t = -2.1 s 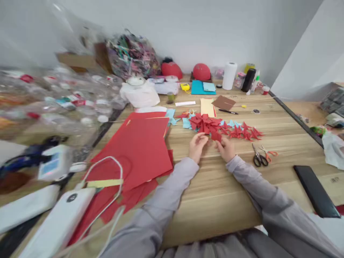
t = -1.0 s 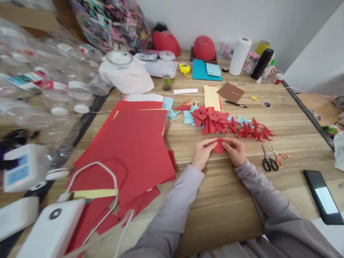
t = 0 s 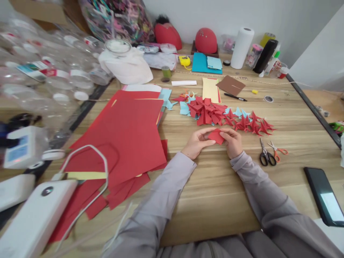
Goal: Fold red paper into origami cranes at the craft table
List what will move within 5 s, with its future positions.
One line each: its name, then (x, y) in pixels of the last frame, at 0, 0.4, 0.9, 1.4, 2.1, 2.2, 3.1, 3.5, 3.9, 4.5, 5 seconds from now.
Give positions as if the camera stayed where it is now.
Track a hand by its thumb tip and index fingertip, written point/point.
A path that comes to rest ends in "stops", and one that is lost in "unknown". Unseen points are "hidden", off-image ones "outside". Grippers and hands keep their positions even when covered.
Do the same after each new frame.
small folded red paper: (216, 136) (217, 136) (214, 136) (212, 135) (215, 137) (214, 136) (212, 140) (212, 141) (213, 137) (213, 139) (211, 142)
left hand: (216, 143)/(216, 129) (217, 144)/(217, 128) (213, 137)/(214, 129) (210, 133)/(211, 128) (210, 136)/(214, 132) (210, 136)/(213, 132) (214, 136)/(214, 132) (212, 132)/(213, 135) (207, 127)/(210, 129) (213, 134)/(213, 131) (212, 131)/(213, 134)
right hand: (219, 133)/(220, 130) (220, 132)/(220, 130) (221, 131)/(217, 130) (214, 141)/(215, 130) (217, 136)/(216, 133) (217, 136)/(217, 132) (214, 137)/(212, 137) (212, 139)/(211, 140) (213, 136)/(213, 137) (211, 138)/(213, 138) (209, 140)/(211, 141)

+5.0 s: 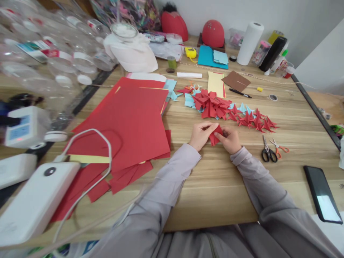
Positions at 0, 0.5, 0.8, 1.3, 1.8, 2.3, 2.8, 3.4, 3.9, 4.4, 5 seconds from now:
small folded red paper: (216, 135) (220, 130) (221, 129) (221, 130) (221, 130) (218, 132) (217, 133) (222, 129) stops
left hand: (218, 123)/(218, 127) (216, 123)/(217, 125) (216, 123)/(217, 127) (217, 123)/(216, 130) (216, 122)/(217, 128) (216, 130)/(219, 126) (216, 129)/(217, 127) (216, 122)/(218, 128) (220, 126)/(219, 128) (221, 127)/(218, 130) (218, 129)/(218, 127)
right hand: (213, 133)/(215, 134) (218, 128)/(219, 128) stops

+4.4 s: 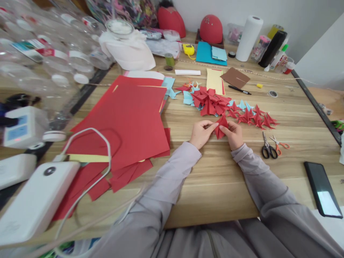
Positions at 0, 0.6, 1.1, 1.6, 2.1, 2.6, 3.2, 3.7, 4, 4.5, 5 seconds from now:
small folded red paper: (221, 127) (221, 128) (221, 130) (219, 134) (217, 135) (219, 134) (218, 135) (221, 131) (218, 132) (218, 132) (219, 128)
left hand: (220, 124)/(217, 127) (217, 126)/(218, 124) (220, 127)/(219, 126) (220, 128)/(218, 129) (214, 119)/(214, 127) (220, 128)/(219, 126) (215, 119)/(217, 124) (219, 128)/(218, 125) (218, 125)/(219, 125) (216, 120)/(219, 120) (218, 126)/(217, 125)
right hand: (219, 125)/(219, 125) (218, 125)/(219, 125) (216, 129)/(216, 128) (215, 134)/(217, 136) (214, 135)/(214, 135) (215, 133)/(215, 133) (214, 134)/(214, 134) (217, 132)/(216, 131) (214, 133)/(215, 133) (215, 133)/(215, 132) (220, 126)/(219, 129)

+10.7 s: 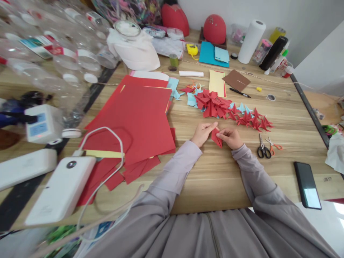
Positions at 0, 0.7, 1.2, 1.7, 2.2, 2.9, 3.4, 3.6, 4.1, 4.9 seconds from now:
small folded red paper: (217, 137) (217, 137) (216, 137) (217, 137) (220, 131) (216, 127) (215, 127) (215, 127) stops
left hand: (218, 123)/(219, 130) (221, 128)/(218, 127) (218, 122)/(217, 128) (221, 127)/(217, 126) (222, 130)/(220, 131) (218, 124)/(216, 125) (219, 126)/(216, 125) (218, 125)/(216, 127) (217, 122)/(216, 125) (219, 125)/(217, 124)
right hand: (216, 135)/(218, 137) (216, 134)/(218, 137) (216, 135)/(218, 137) (217, 133)/(217, 135) (218, 131)/(222, 128) (215, 136)/(217, 130) (216, 136)/(217, 131) (215, 136)/(217, 131) (215, 136)/(217, 130) (216, 134)/(217, 127)

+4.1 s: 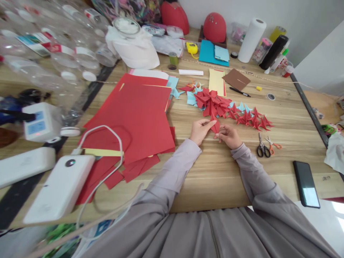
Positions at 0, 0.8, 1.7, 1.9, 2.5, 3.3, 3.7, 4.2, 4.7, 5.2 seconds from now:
small folded red paper: (215, 125) (218, 126) (217, 126) (217, 127) (217, 130) stops
left hand: (217, 121)/(216, 124) (218, 124)/(216, 123) (219, 125)/(216, 123) (218, 124)/(217, 123) (221, 128)/(219, 128) (221, 128)/(218, 127) (221, 129)/(219, 127) (219, 126)/(218, 124) (222, 130)/(219, 125) (221, 129)/(217, 121)
right hand: (215, 135)/(217, 129) (216, 133)/(217, 126) (218, 130)/(219, 129) (220, 129)/(220, 129) (219, 131)/(220, 131) (218, 130)/(220, 131) (219, 131)/(222, 134) (223, 128)/(225, 133) (219, 130)/(221, 132) (220, 130)/(222, 133)

